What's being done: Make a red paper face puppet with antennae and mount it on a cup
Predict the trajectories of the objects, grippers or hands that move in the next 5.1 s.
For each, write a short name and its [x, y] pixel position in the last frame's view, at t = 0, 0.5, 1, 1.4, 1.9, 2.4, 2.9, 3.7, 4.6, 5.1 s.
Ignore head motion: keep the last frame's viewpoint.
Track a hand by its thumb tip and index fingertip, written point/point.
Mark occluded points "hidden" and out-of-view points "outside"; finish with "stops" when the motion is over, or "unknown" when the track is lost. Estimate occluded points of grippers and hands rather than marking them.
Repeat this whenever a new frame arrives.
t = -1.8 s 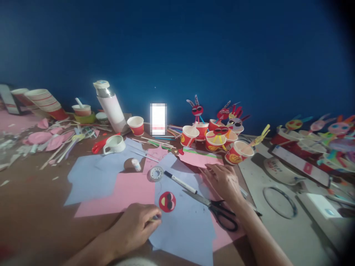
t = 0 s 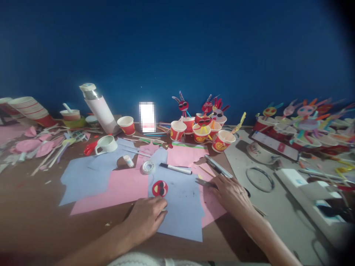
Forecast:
red paper face cutout: [160, 188] [160, 188] [160, 188] [160, 188] [160, 188] [160, 188] [160, 188] [147, 169] [164, 187] [164, 188]
black-handled scissors: [217, 187] [231, 194] stops
light blue paper sheet: [177, 203] [178, 203] [171, 196] [171, 193] [173, 200] [172, 203] stops
yellow paper strip: hidden hidden [186, 172] [186, 172] hidden hidden hidden [151, 203] [153, 190] [156, 188]
yellow paper strip: hidden hidden [136, 168] [139, 169] [142, 172] [146, 174] [143, 181] [139, 194] [143, 181] [147, 180]
left hand: [163, 210]/[162, 214] [161, 202]/[160, 208] [146, 168]/[145, 172] [149, 161]/[145, 165] [155, 172]/[152, 177] [156, 175]/[153, 180] [159, 221]/[158, 228] [151, 193]/[144, 205] [152, 181]/[148, 192] [156, 180]/[149, 189]
right hand: [214, 184]/[214, 186] [203, 187]/[202, 185] [185, 203]/[185, 194] [181, 228]/[180, 212] [188, 175]/[188, 177] [188, 171]/[187, 176] [197, 173]/[194, 174] [160, 171]/[156, 169] [174, 185]/[170, 180] [171, 192]/[161, 182]

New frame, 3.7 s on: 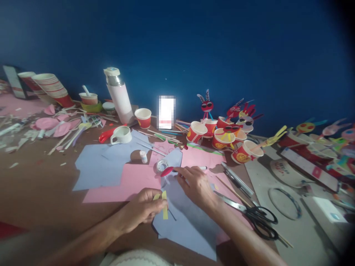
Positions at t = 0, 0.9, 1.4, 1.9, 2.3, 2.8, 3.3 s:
red paper face cutout: [167, 171] [180, 192] [179, 194] [182, 192] stops
yellow paper strip: [165, 207] [167, 192] [170, 190] [173, 189] [181, 206] [196, 192] [196, 191]
yellow paper strip: [156, 197] [161, 183] [163, 181] [167, 181] [173, 197] [173, 184] [177, 187]
left hand: [170, 200]/[161, 209] [171, 185]/[165, 196] [173, 183]/[165, 192] [177, 183]/[171, 193] [184, 201]/[179, 209] [180, 189]/[181, 188] [183, 195]/[185, 184]
right hand: [178, 175]/[174, 172] [191, 192]/[187, 185] [186, 199]/[176, 185] [188, 188]/[183, 186] [185, 192]/[184, 196] [201, 182]/[200, 186] [204, 182]/[200, 183]

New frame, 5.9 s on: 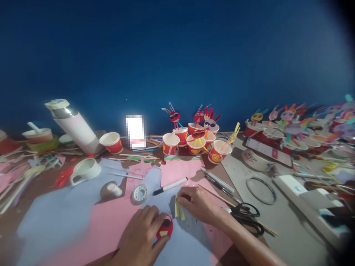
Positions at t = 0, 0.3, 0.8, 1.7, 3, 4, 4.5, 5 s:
yellow paper strip: [181, 211] [181, 213] [180, 209] [178, 203] stops
yellow paper strip: [176, 208] [174, 210] [175, 216] [173, 205] stops
left hand: [165, 234]/[168, 221] [168, 236]/[171, 223] [178, 250]/[179, 227] [179, 245]/[179, 226] [176, 237]/[178, 218] [175, 242]/[179, 219] [173, 237]/[178, 220] [171, 232]/[178, 224]
right hand: [180, 198]/[182, 205] [175, 199]/[176, 204] [175, 200]/[178, 204] [184, 226]/[178, 211] [184, 218]/[179, 210] [184, 213]/[179, 211] [186, 212]/[179, 210] [204, 190]/[199, 189]

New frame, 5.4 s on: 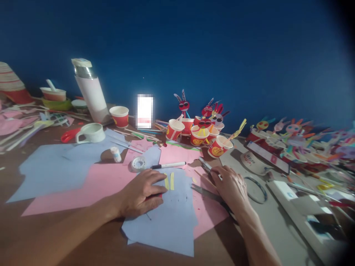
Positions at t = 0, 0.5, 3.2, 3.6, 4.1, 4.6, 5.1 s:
white marker pen: [169, 165] [169, 165] [210, 173] [198, 176] [200, 182] stops
black marker cap: [156, 167] [156, 167] [161, 244] [170, 214] hidden hidden hidden
left hand: [161, 199]/[169, 193] [153, 186]/[159, 186] [164, 238]/[161, 245] [172, 209]/[166, 208] [173, 199]/[168, 203] stops
right hand: [213, 171]/[210, 173] [185, 175]/[183, 179] [201, 170]/[194, 170] [189, 173]/[185, 172] [186, 179]/[187, 184] [184, 180]/[186, 185] [183, 180]/[184, 185]

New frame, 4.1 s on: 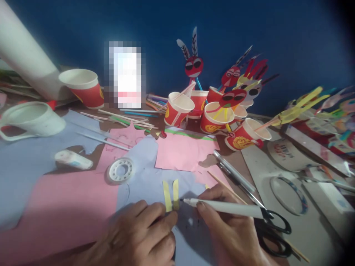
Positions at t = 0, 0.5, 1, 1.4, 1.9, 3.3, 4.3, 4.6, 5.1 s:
white marker pen: [223, 207] [221, 208] [219, 210] [218, 216] [216, 219] [214, 209] [209, 201] stops
left hand: [177, 245]/[169, 244] [177, 244]/[171, 241] [174, 238]/[168, 240] [172, 235]/[170, 242] [172, 239]/[169, 244] [175, 241]/[168, 249] [175, 244]/[169, 250] [176, 248]/[169, 253] [175, 245]/[169, 250]
right hand: [198, 200]/[200, 209] [196, 202]/[198, 210] [193, 204]/[196, 210] [192, 209]/[195, 216] [191, 210]/[194, 216] [190, 203]/[191, 204] [190, 194]/[188, 193] [190, 193]/[188, 190] [190, 192]/[187, 189]

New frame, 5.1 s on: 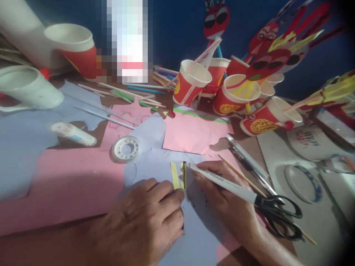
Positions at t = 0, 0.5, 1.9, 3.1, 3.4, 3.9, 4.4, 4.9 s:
white marker pen: [224, 183] [231, 183] [229, 184] [229, 187] [229, 185] [232, 190] [230, 189] [232, 194]
left hand: [184, 222]/[177, 226] [183, 220]/[175, 227] [183, 224]/[174, 229] [181, 220]/[174, 226] [182, 222]/[174, 228] [182, 221]/[174, 229] [183, 221]/[174, 230] [180, 224]/[172, 234]
right hand: [200, 174]/[196, 171] [204, 176]/[205, 175] [202, 176]/[203, 177] [203, 179]/[205, 185] [202, 177]/[204, 180] [203, 182]/[206, 186] [202, 181]/[205, 186] [202, 185]/[205, 190]

